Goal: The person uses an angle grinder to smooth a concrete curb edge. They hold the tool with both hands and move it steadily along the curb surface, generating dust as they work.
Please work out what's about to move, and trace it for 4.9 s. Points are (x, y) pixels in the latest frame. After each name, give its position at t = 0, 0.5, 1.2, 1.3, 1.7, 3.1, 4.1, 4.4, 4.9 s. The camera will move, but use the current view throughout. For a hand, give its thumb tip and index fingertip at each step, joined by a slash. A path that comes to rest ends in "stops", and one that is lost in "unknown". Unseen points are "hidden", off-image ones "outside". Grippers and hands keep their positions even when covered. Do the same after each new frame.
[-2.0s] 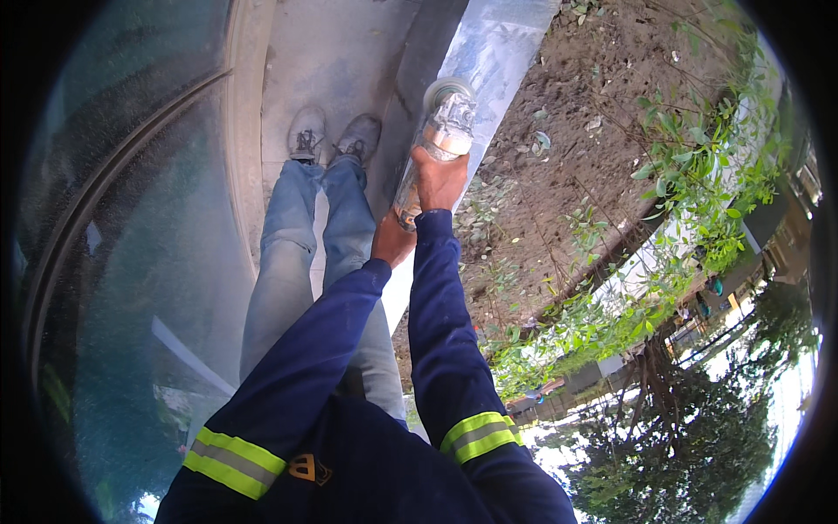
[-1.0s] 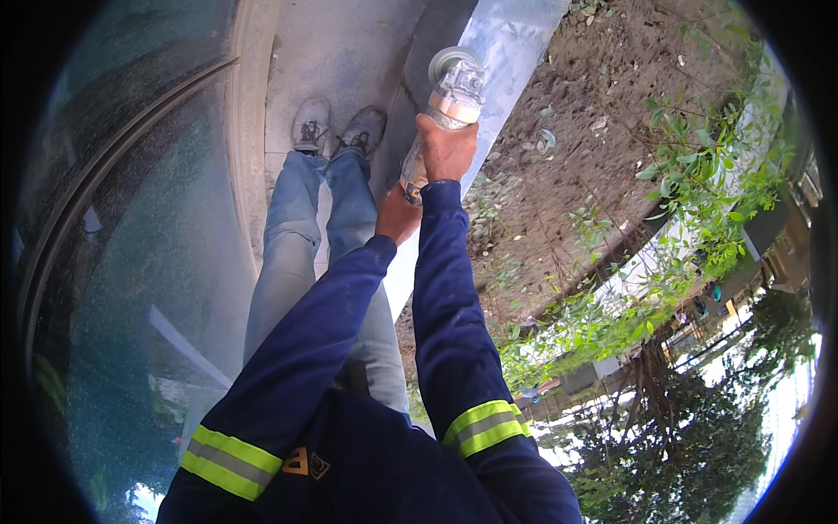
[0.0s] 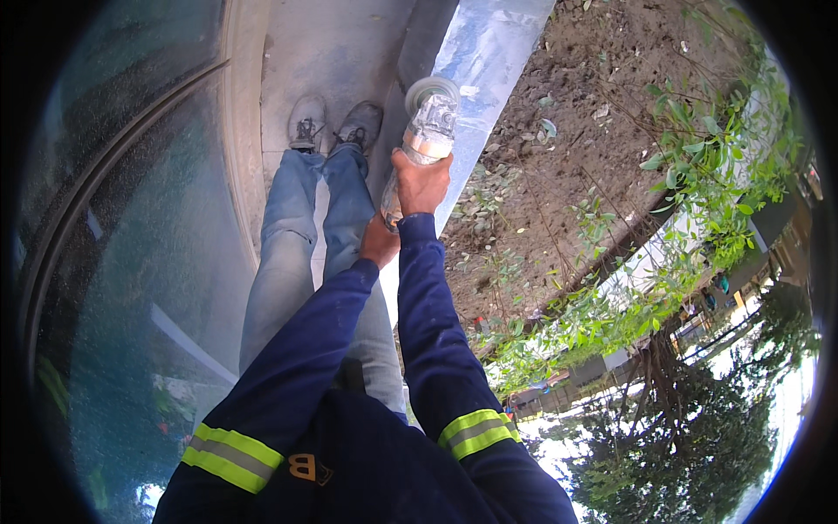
dusty orange and silver angle grinder: (423, 147) (428, 155) (424, 147) (429, 142) (433, 157) (424, 158) (439, 162) (426, 157) (442, 122)
left hand: (405, 220)/(392, 210) (406, 224)/(390, 211) (407, 220)/(395, 207) (407, 214)/(394, 203) (409, 225)/(392, 214) (398, 228)/(388, 216) (409, 228)/(394, 212) (409, 227)/(393, 213) (422, 199)/(407, 186)
right hand: (398, 152)/(436, 153) (402, 158)/(440, 158) (398, 151)/(439, 152) (402, 145)/(444, 148) (408, 157)/(448, 160) (399, 159)/(438, 162) (412, 161)/(452, 165) (401, 162)/(440, 163) (414, 127)/(456, 128)

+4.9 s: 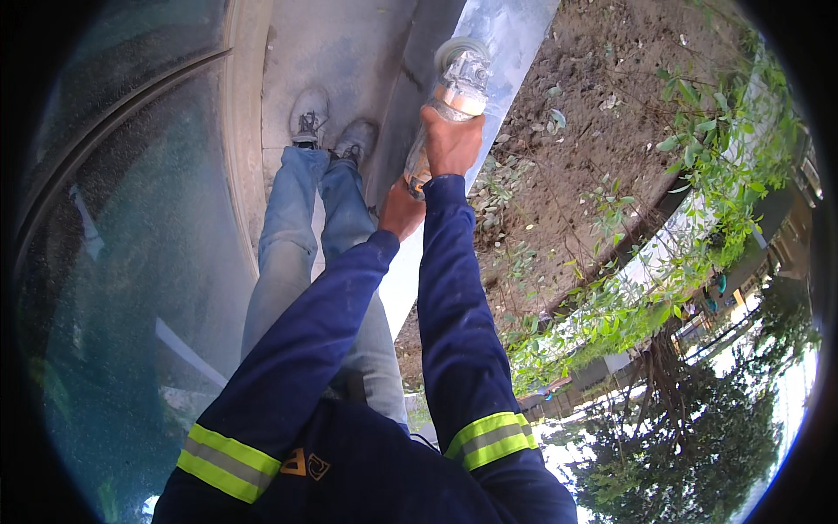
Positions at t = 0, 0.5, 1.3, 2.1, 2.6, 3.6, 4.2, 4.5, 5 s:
dusty orange and silver angle grinder: (453, 107) (469, 114) (429, 87) (453, 80) (461, 64) (468, 36) (474, 27) (474, 24) (467, 23)
left hand: (433, 188)/(416, 176) (433, 190)/(417, 181) (408, 180)/(399, 172) (430, 164)/(412, 153) (433, 147)/(419, 138) (448, 119)/(427, 114) (452, 109)/(430, 107) (450, 108)/(429, 104) (444, 107)/(426, 99)
right hand: (426, 110)/(468, 114) (445, 114)/(479, 118) (417, 91)/(454, 98) (427, 83)/(466, 92) (437, 63)/(475, 76) (442, 35)/(481, 50) (447, 22)/(486, 38) (446, 20)/(486, 35) (443, 15)/(484, 34)

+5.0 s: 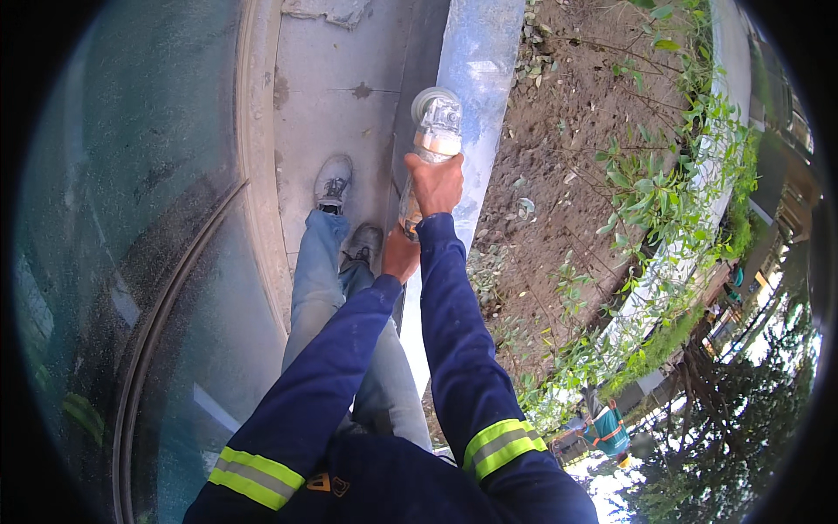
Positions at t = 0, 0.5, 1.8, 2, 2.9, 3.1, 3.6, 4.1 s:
dusty orange and silver angle grinder: (432, 151) (435, 137) (430, 86) (436, 79) (440, 53) (453, 63) (453, 55) (452, 53)
left hand: (426, 228)/(412, 219) (427, 216)/(414, 209) (437, 174)/(416, 170) (436, 166)/(413, 164) (437, 133)/(419, 136) (445, 142)/(427, 145) (445, 136)/(426, 139) (444, 134)/(423, 137)
right hand: (410, 157)/(447, 159) (412, 143)/(449, 147) (406, 90)/(447, 97) (411, 81)/(450, 89) (416, 51)/(455, 63) (426, 60)/(465, 73) (429, 53)/(466, 66) (426, 49)/(465, 64)

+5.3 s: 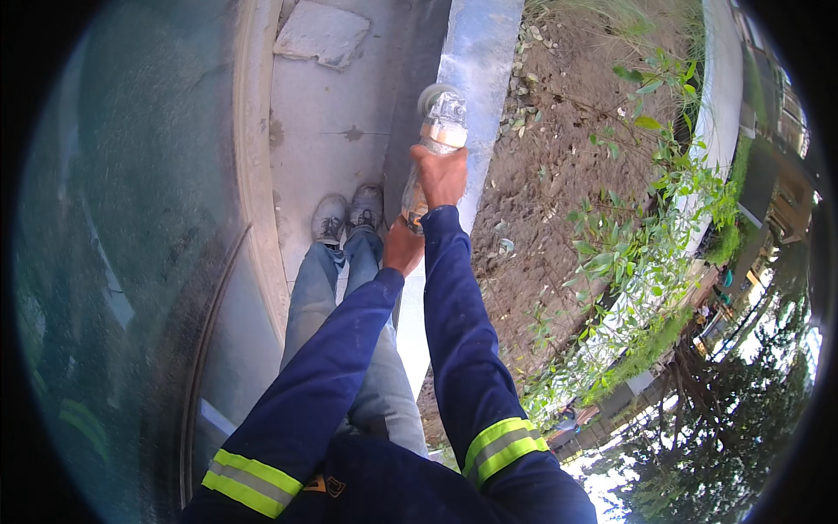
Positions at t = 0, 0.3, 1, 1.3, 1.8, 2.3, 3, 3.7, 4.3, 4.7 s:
dusty orange and silver angle grinder: (439, 143) (446, 121) (441, 142) (455, 119) (463, 132) (456, 132) (448, 148) (454, 147) (449, 151) (454, 140)
left hand: (429, 220)/(411, 215) (437, 202)/(420, 201) (437, 220)/(422, 213) (446, 200)/(430, 195) (451, 213)/(430, 207) (447, 211)/(424, 205) (441, 226)/(424, 220) (439, 229)/(420, 223) (438, 231)/(422, 225) (441, 221)/(425, 215)
right hand: (417, 149)/(451, 153) (423, 128)/(457, 132) (422, 149)/(456, 151) (432, 126)/(465, 129) (441, 137)/(470, 140) (433, 135)/(466, 140) (426, 154)/(458, 154) (430, 153)/(460, 152) (428, 158)/(459, 154) (432, 147)/(462, 145)

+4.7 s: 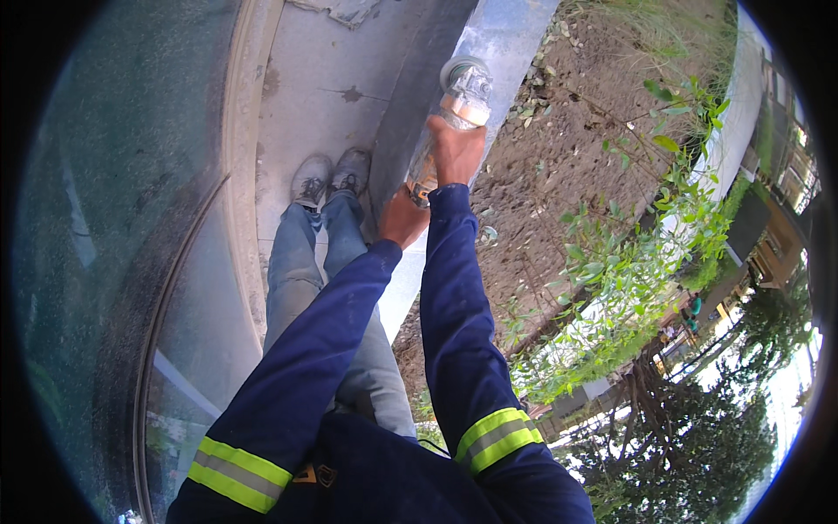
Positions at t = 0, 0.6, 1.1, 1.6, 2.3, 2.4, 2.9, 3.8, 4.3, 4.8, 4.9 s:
dusty orange and silver angle grinder: (458, 117) (455, 120) (460, 120) (461, 129) (458, 142) (454, 146) (448, 127) (458, 96) (427, 160) (444, 133) (443, 137)
left hand: (430, 198)/(413, 189) (431, 199)/(414, 191) (435, 201)/(417, 192) (430, 210)/(412, 201) (425, 222)/(408, 211) (424, 224)/(407, 214) (425, 209)/(407, 198) (431, 180)/(418, 176) (402, 234)/(389, 223) (416, 214)/(402, 206) (415, 218)/(403, 210)
right hand: (435, 119)/(466, 123) (432, 122)/(466, 128) (436, 123)/(468, 129) (437, 132)/(470, 138) (434, 146)/(464, 151) (430, 149)/(461, 153) (425, 132)/(457, 135) (433, 98)/(467, 107) (404, 164)/(439, 167) (418, 138)/(453, 143) (417, 143)/(453, 147)

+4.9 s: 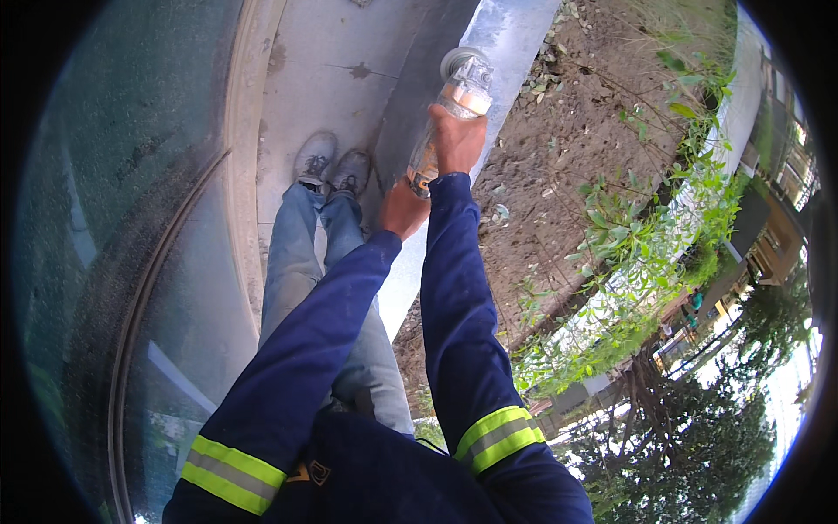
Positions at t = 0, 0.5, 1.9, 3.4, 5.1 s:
dusty orange and silver angle grinder: (457, 106) (449, 107) (462, 124) (474, 90) (453, 110)
left hand: (428, 190)/(413, 183) (428, 192)/(412, 185) (429, 204)/(417, 189) (436, 174)/(427, 166) (424, 196)/(414, 186)
right hand: (433, 109)/(467, 117) (428, 112)/(462, 116) (445, 117)/(459, 113) (457, 79)/(469, 78) (433, 104)/(448, 98)

